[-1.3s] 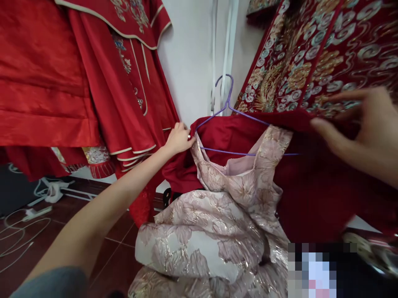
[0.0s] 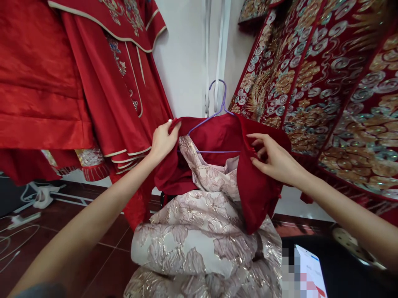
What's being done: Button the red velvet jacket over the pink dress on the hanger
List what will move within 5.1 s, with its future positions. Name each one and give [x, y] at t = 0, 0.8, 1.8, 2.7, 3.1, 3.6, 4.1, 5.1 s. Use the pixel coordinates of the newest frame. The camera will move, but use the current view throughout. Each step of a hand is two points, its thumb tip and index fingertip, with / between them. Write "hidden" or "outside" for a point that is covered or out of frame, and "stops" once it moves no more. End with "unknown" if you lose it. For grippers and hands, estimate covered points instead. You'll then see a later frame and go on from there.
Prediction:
red velvet jacket: [239, 149] [231, 177] [225, 173] [227, 172] [228, 173] [229, 178] [223, 168] [223, 170]
left hand: [182, 129]/[183, 133] [212, 161]/[212, 153] [216, 161]/[217, 158] [222, 160]/[219, 159] [221, 160]/[222, 160] [221, 160]/[218, 154] [218, 180]/[219, 174] [199, 157]/[203, 158]
right hand: [251, 160]/[249, 139] [232, 160]/[228, 156] [228, 157]/[223, 154] [226, 156]/[221, 152] [226, 157]/[225, 151] [225, 163]/[226, 148] [221, 187]/[229, 176] [215, 190]/[216, 182]

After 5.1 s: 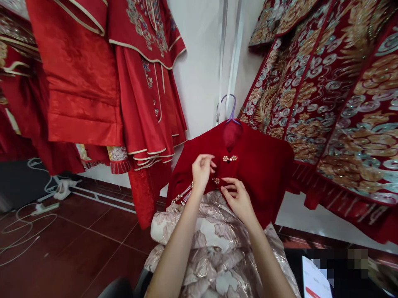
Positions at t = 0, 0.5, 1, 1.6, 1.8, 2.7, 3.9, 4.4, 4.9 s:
left hand: [211, 157]/[213, 158] [201, 164]/[203, 165] [205, 167]/[205, 171] [208, 171]/[212, 172] [208, 170]/[213, 173] [210, 178]/[213, 176] [199, 165]/[203, 168] [196, 168]/[199, 168] [200, 168]/[203, 168]
right hand: [223, 187]/[224, 181] [218, 189]/[221, 179] [220, 187]/[219, 178] [221, 187]/[220, 178] [221, 187]/[220, 178] [220, 187]/[218, 178] [208, 175]/[211, 173] stops

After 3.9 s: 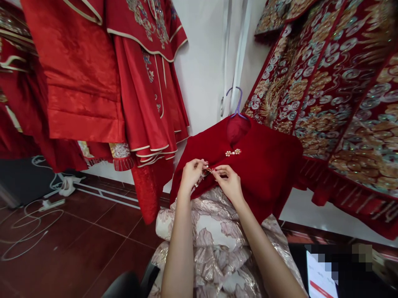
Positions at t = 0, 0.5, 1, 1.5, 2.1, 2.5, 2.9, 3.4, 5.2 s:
left hand: [203, 161]/[207, 164] [200, 164]/[203, 165] [204, 165]/[207, 165] [208, 168]/[209, 167] [208, 170]/[209, 168] [204, 171]/[207, 173] [209, 185]/[197, 176] [200, 184]/[202, 180] [202, 189]/[203, 186]
right hand: [213, 171]/[215, 169] [214, 171]/[216, 170] [214, 171]/[216, 170] [214, 170]/[216, 169] [212, 168]/[215, 168] [232, 185]/[228, 183] [235, 186]/[232, 186] [229, 191]/[227, 188] [206, 185]/[208, 185]

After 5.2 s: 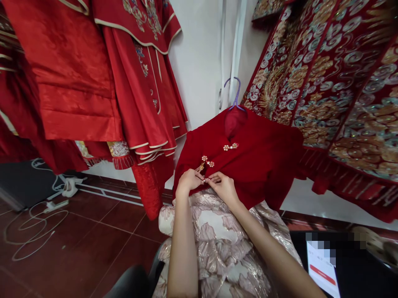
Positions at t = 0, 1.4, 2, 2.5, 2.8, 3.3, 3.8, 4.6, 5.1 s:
left hand: [204, 183]/[205, 181] [207, 184]/[207, 180] [208, 182]/[207, 180] [209, 182]/[207, 180] [208, 178]/[208, 176] [209, 163]/[211, 163] [210, 160]/[211, 161] [210, 162]/[212, 162] [235, 148]/[234, 148]
right hand: [207, 179]/[209, 179] [217, 186]/[216, 179] [215, 187]/[212, 181] [216, 185]/[213, 181] [217, 185]/[214, 181] [222, 182]/[224, 185] [224, 182]/[227, 186] [222, 183]/[226, 187] [243, 193]/[254, 190]

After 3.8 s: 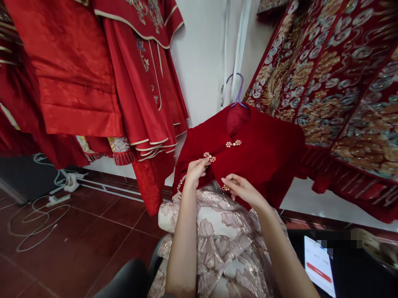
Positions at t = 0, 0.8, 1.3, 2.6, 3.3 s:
red velvet jacket: [237, 157] [237, 157] [242, 155] [250, 159] [242, 129]
left hand: [211, 157]/[212, 159] [210, 159]/[213, 160] [236, 146]/[235, 145] [231, 165]/[239, 154] [204, 147]/[192, 137]
right hand: [223, 180]/[227, 184] [222, 180]/[226, 185] [242, 191]/[253, 188] [212, 146]/[228, 135] [242, 145]/[263, 133]

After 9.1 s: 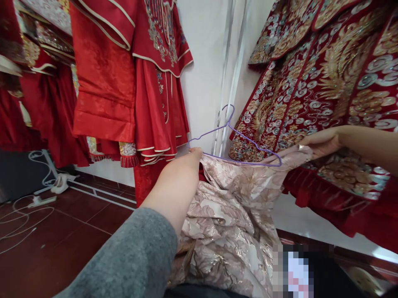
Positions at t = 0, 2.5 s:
pink brocade dress: [230, 219] [216, 218]
right hand: [294, 151]/[289, 147] [240, 143]/[242, 143]

